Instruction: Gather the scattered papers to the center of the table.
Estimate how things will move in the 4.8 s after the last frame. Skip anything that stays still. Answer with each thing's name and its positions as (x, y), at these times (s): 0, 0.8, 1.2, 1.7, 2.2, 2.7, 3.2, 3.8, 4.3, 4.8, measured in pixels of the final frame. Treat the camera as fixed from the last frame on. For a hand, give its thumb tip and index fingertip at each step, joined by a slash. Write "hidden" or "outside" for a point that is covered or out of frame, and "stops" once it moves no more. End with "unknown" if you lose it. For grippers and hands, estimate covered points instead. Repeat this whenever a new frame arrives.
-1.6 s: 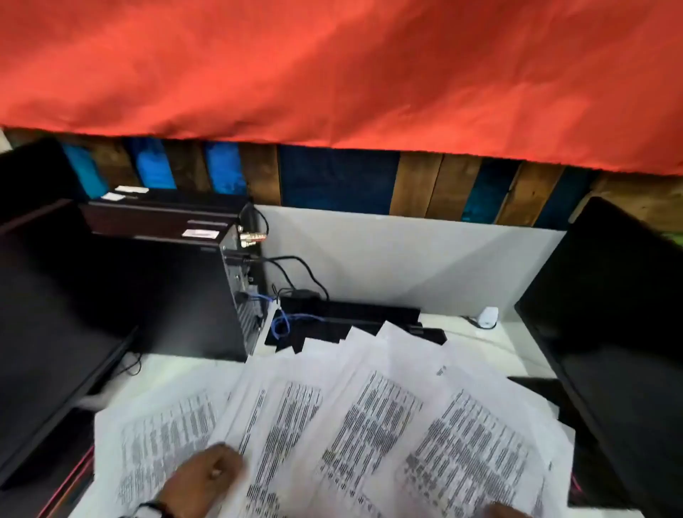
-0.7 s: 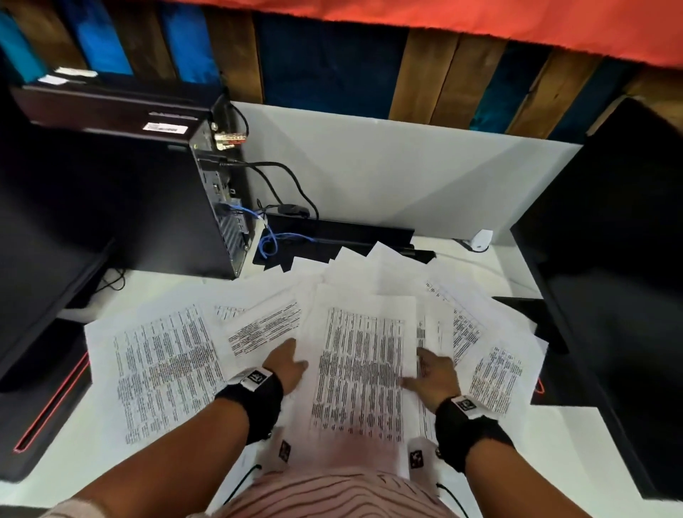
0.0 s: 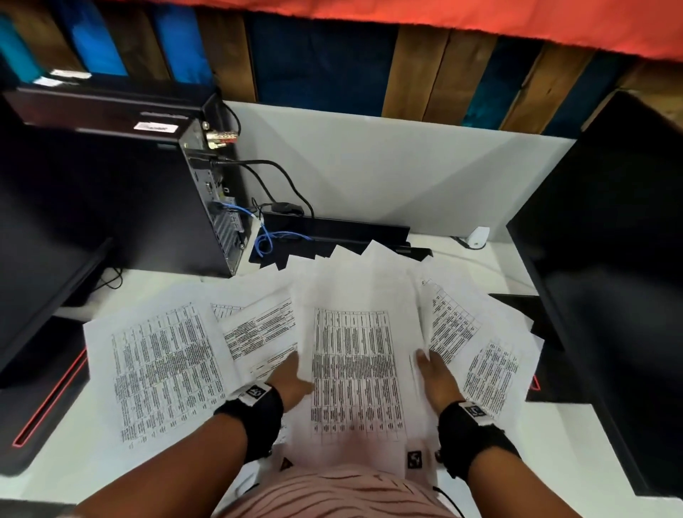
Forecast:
stack of printed white papers: (357, 368) (389, 365) (388, 371) (385, 375) (394, 376) (404, 374) (247, 345) (209, 392) (197, 391) (243, 382)
left hand: (315, 382)/(293, 350) (311, 372)/(294, 352) (297, 341)/(288, 342) (312, 362)/(298, 361) (320, 383)/(315, 387) (367, 391)/(352, 348) (205, 383)/(198, 374) (164, 423)/(143, 435) (143, 415)/(121, 424) (177, 402)/(179, 378)
right hand: (419, 348)/(427, 349) (432, 376)/(438, 353) (438, 384)/(448, 356) (433, 376)/(439, 372) (429, 372)/(436, 361) (431, 373)/(432, 367) (377, 377)/(407, 361) (362, 353)/(378, 344) (366, 359)/(377, 346) (345, 355)/(360, 347)

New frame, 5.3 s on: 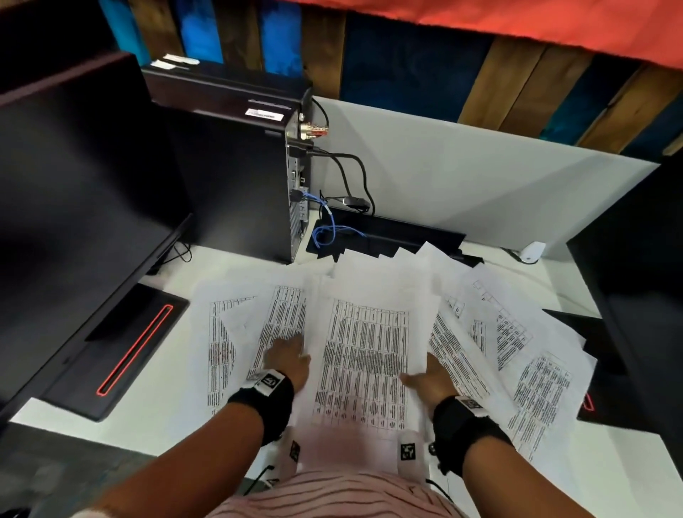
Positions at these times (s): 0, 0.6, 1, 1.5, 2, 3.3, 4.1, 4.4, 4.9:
stack of printed white papers: (363, 361) (369, 354) (360, 346) (314, 352) (359, 349) (420, 342) (397, 333) (364, 350) (354, 353)
left hand: (304, 354)/(299, 333) (299, 349)/(298, 351) (321, 360)/(309, 340) (269, 362)/(261, 374) (319, 355)/(312, 347) (352, 331)/(343, 314) (259, 357)/(254, 353) (287, 350)/(273, 346) (321, 351)/(278, 340)
right hand: (396, 373)/(412, 356) (411, 365)/(412, 359) (407, 361)/(418, 338) (443, 345)/(470, 348) (427, 355)/(428, 350) (454, 354)/(478, 333) (431, 348)/(432, 340) (407, 342)/(410, 340) (399, 351)/(413, 335)

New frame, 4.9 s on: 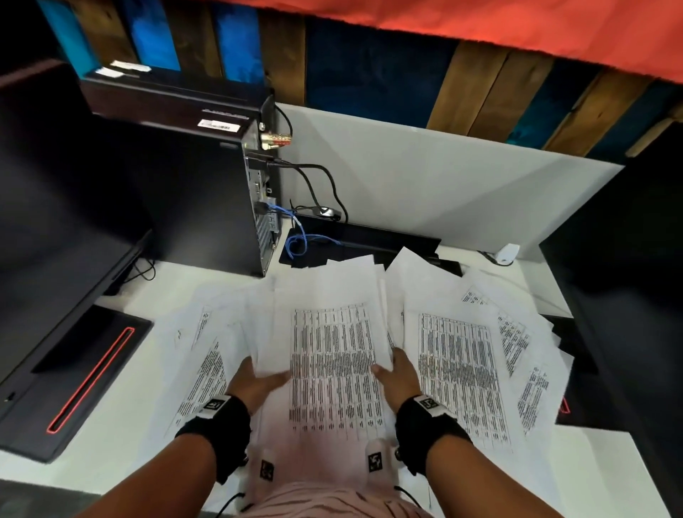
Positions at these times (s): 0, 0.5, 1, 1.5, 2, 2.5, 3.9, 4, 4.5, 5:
stack of printed white papers: (329, 368) (321, 371) (317, 369) (314, 373) (316, 372) (326, 372) (333, 380) (343, 379) (343, 382) (350, 377)
left hand: (294, 369)/(250, 358) (287, 381)/(253, 357) (280, 391)/(256, 363) (283, 368)/(260, 361) (295, 374)/(258, 359) (306, 367)/(268, 356) (261, 348)/(267, 352) (279, 350)/(281, 354) (300, 395)/(283, 373) (291, 351)/(279, 355)
right hand: (374, 365)/(390, 346) (452, 384)/(509, 388) (487, 378)/(500, 379) (490, 293)/(489, 286) (382, 365)/(373, 368) (400, 370)/(397, 372) (416, 363)/(439, 351) (442, 375)/(484, 361) (549, 320)/(550, 312) (404, 383)/(414, 362)

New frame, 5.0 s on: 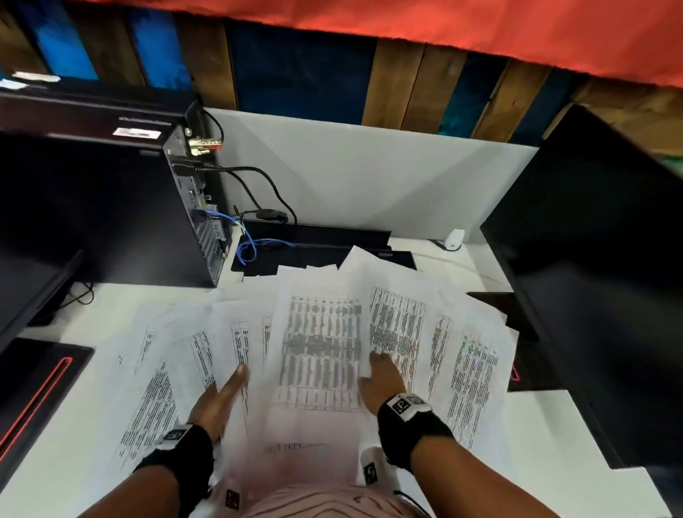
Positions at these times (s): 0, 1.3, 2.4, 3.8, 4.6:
stack of printed white papers: (309, 376) (295, 380) (306, 375) (305, 369) (309, 375)
left hand: (243, 358)/(235, 364) (270, 392)/(233, 377) (263, 375)/(229, 367) (250, 331)/(249, 344) (260, 377)/(252, 364)
right hand: (363, 374)/(373, 353) (485, 292)/(493, 281) (385, 357)/(387, 353) (358, 342)/(350, 348) (476, 307)/(481, 302)

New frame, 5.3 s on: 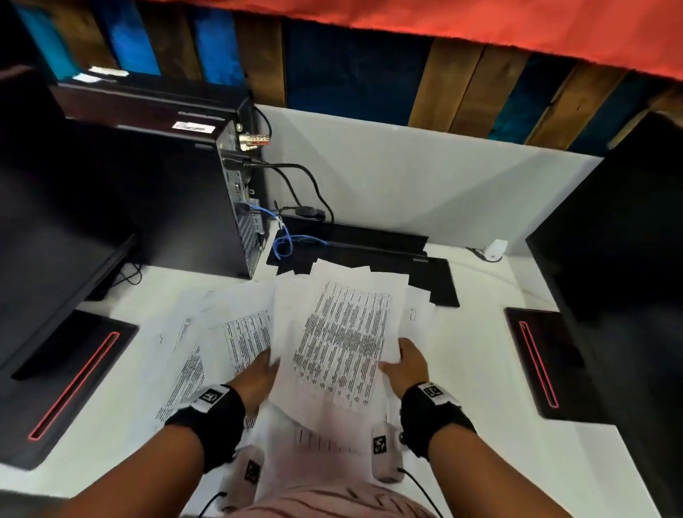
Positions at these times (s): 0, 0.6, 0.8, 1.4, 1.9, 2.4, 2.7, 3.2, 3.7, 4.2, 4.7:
stack of printed white papers: (336, 365) (367, 367) (366, 368) (365, 366) (368, 366) (374, 385) (352, 367) (355, 366) (377, 369) stops
left hand: (292, 354)/(286, 346) (300, 380)/(299, 338) (300, 380)/(303, 339) (220, 365)/(180, 366) (219, 344)/(218, 336) (247, 280)/(241, 269) (279, 352)/(272, 328) (288, 357)/(292, 328) (191, 382)/(138, 379) (225, 375)/(180, 358) (243, 384)/(210, 349)
right hand: (381, 364)/(390, 349) (396, 357)/(433, 364) (392, 370)/(416, 361) (393, 384)/(410, 374) (397, 383)/(415, 373) (411, 362)/(411, 378) (412, 351)/(419, 362) (384, 383)/(416, 362) (412, 382)/(433, 370) (404, 379)/(424, 368) (408, 384)/(423, 373)

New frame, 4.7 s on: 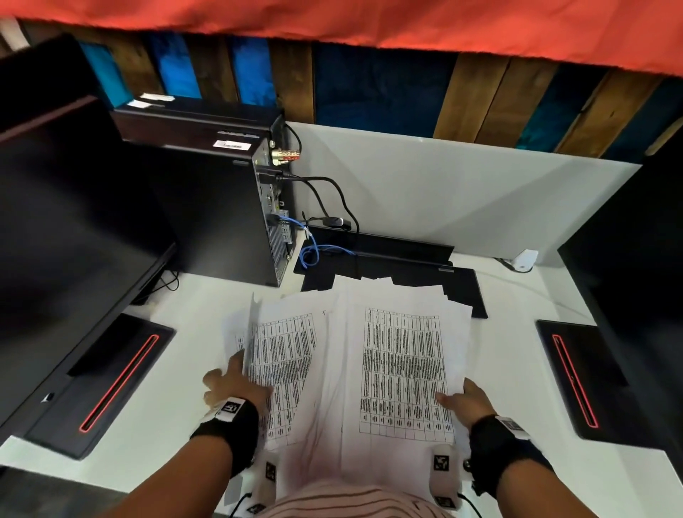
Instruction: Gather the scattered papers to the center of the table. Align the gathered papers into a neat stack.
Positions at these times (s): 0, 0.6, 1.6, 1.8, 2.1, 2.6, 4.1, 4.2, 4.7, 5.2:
stack of printed white papers: (398, 381) (398, 380) (387, 385) (387, 378) (387, 380) (389, 373) (405, 382) (402, 381) (403, 385) (407, 371)
left hand: (271, 388)/(240, 353) (249, 296)/(242, 292) (300, 352)/(266, 344) (304, 348)/(287, 350) (315, 345)/(315, 347) (305, 331)/(306, 336) (368, 371)/(361, 338) (367, 372)/(359, 341) (351, 359)/(351, 346) (352, 386)/(349, 362)
right hand: (434, 395)/(449, 385) (435, 398)/(449, 388) (437, 408)/(438, 389) (438, 406)/(440, 389) (436, 404)/(437, 384) (439, 393)/(440, 370) (478, 261)/(479, 238) (464, 267)/(465, 250) (464, 283)/(466, 282) (486, 233)/(482, 238)

